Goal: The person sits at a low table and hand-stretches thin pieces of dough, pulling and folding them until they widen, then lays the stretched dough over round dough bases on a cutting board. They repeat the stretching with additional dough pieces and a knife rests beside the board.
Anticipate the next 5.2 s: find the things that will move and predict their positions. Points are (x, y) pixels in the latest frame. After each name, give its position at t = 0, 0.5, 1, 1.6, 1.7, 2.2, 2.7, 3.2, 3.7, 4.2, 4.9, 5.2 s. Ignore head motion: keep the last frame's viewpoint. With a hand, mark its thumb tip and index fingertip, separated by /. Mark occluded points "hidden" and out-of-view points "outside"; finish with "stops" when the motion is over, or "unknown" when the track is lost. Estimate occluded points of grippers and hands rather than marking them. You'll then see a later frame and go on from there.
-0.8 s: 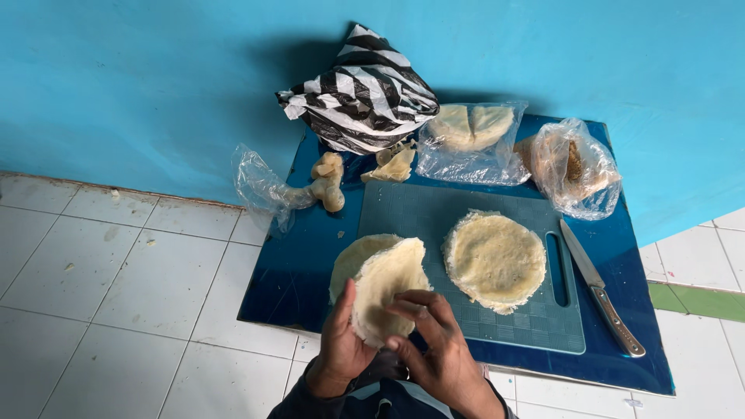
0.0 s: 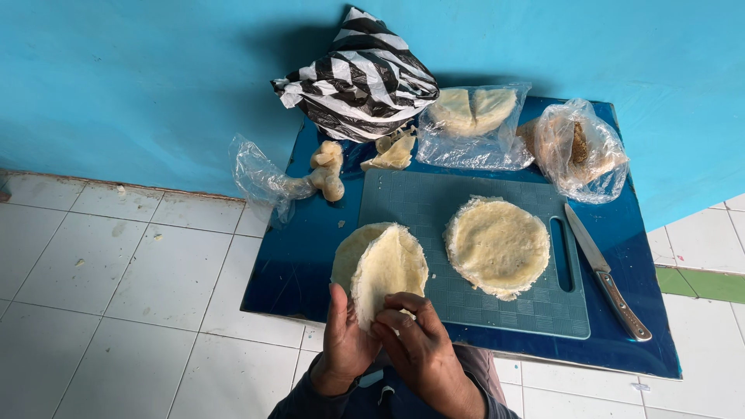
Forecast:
thin pale dough sheets: (388, 277) (404, 272) (401, 274) (405, 277) (402, 279) (392, 291) (397, 308) (392, 314) (396, 312) (394, 309) (400, 314) (377, 311)
left hand: (327, 288)/(388, 267) (393, 308)/(389, 263) (375, 305)/(375, 301) (385, 315)/(380, 292) (384, 311)/(382, 293) (388, 303)/(384, 297) (384, 300)/(390, 299) (369, 305)/(375, 305) (367, 317)/(371, 300) (385, 313)/(370, 315) (389, 313)/(382, 295) (349, 294)/(351, 293)
right hand: (377, 330)/(381, 317) (397, 309)/(399, 300) (385, 309)/(384, 298) (392, 316)/(401, 295) (396, 303)/(404, 291) (402, 308)/(403, 305) (420, 302)/(412, 289) (411, 303)/(406, 296) (414, 311)/(408, 309) (433, 308)/(421, 298) (413, 317)/(411, 309) (449, 293)/(441, 289)

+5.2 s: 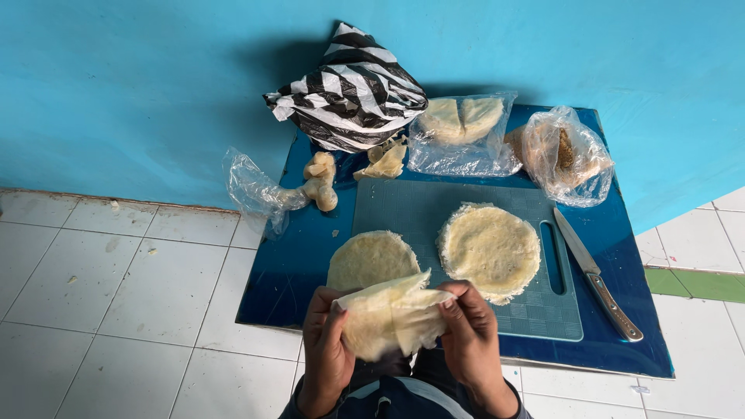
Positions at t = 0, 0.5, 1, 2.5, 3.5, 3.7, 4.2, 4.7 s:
thin pale dough sheets: (372, 319) (378, 333) (363, 334) (356, 323) (382, 323) (383, 313) (403, 301) (396, 327)
single thin dough sheet: (421, 317) (408, 333) (400, 324) (490, 252) stops
left hand: (344, 303)/(347, 302) (365, 307)/(368, 312) (331, 304)/(343, 309) (336, 297)/(347, 291) (361, 310)/(365, 305) (358, 306)/(358, 297) (423, 357)/(417, 330) (405, 340)/(389, 318)
right hand: (443, 299)/(436, 295) (418, 303)/(415, 296) (411, 302)/(411, 306) (447, 296)/(461, 265) (405, 309)/(402, 294) (407, 293)/(412, 276) (429, 305)/(420, 300) (410, 326)/(406, 309)

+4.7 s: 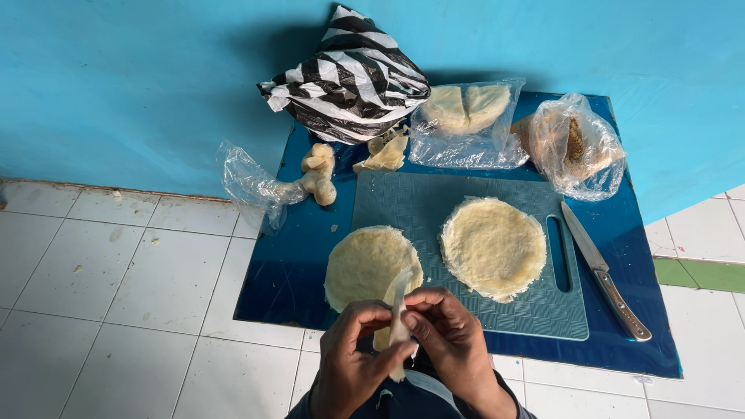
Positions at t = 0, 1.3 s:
left hand: (405, 337)/(389, 314) (372, 313)/(363, 293)

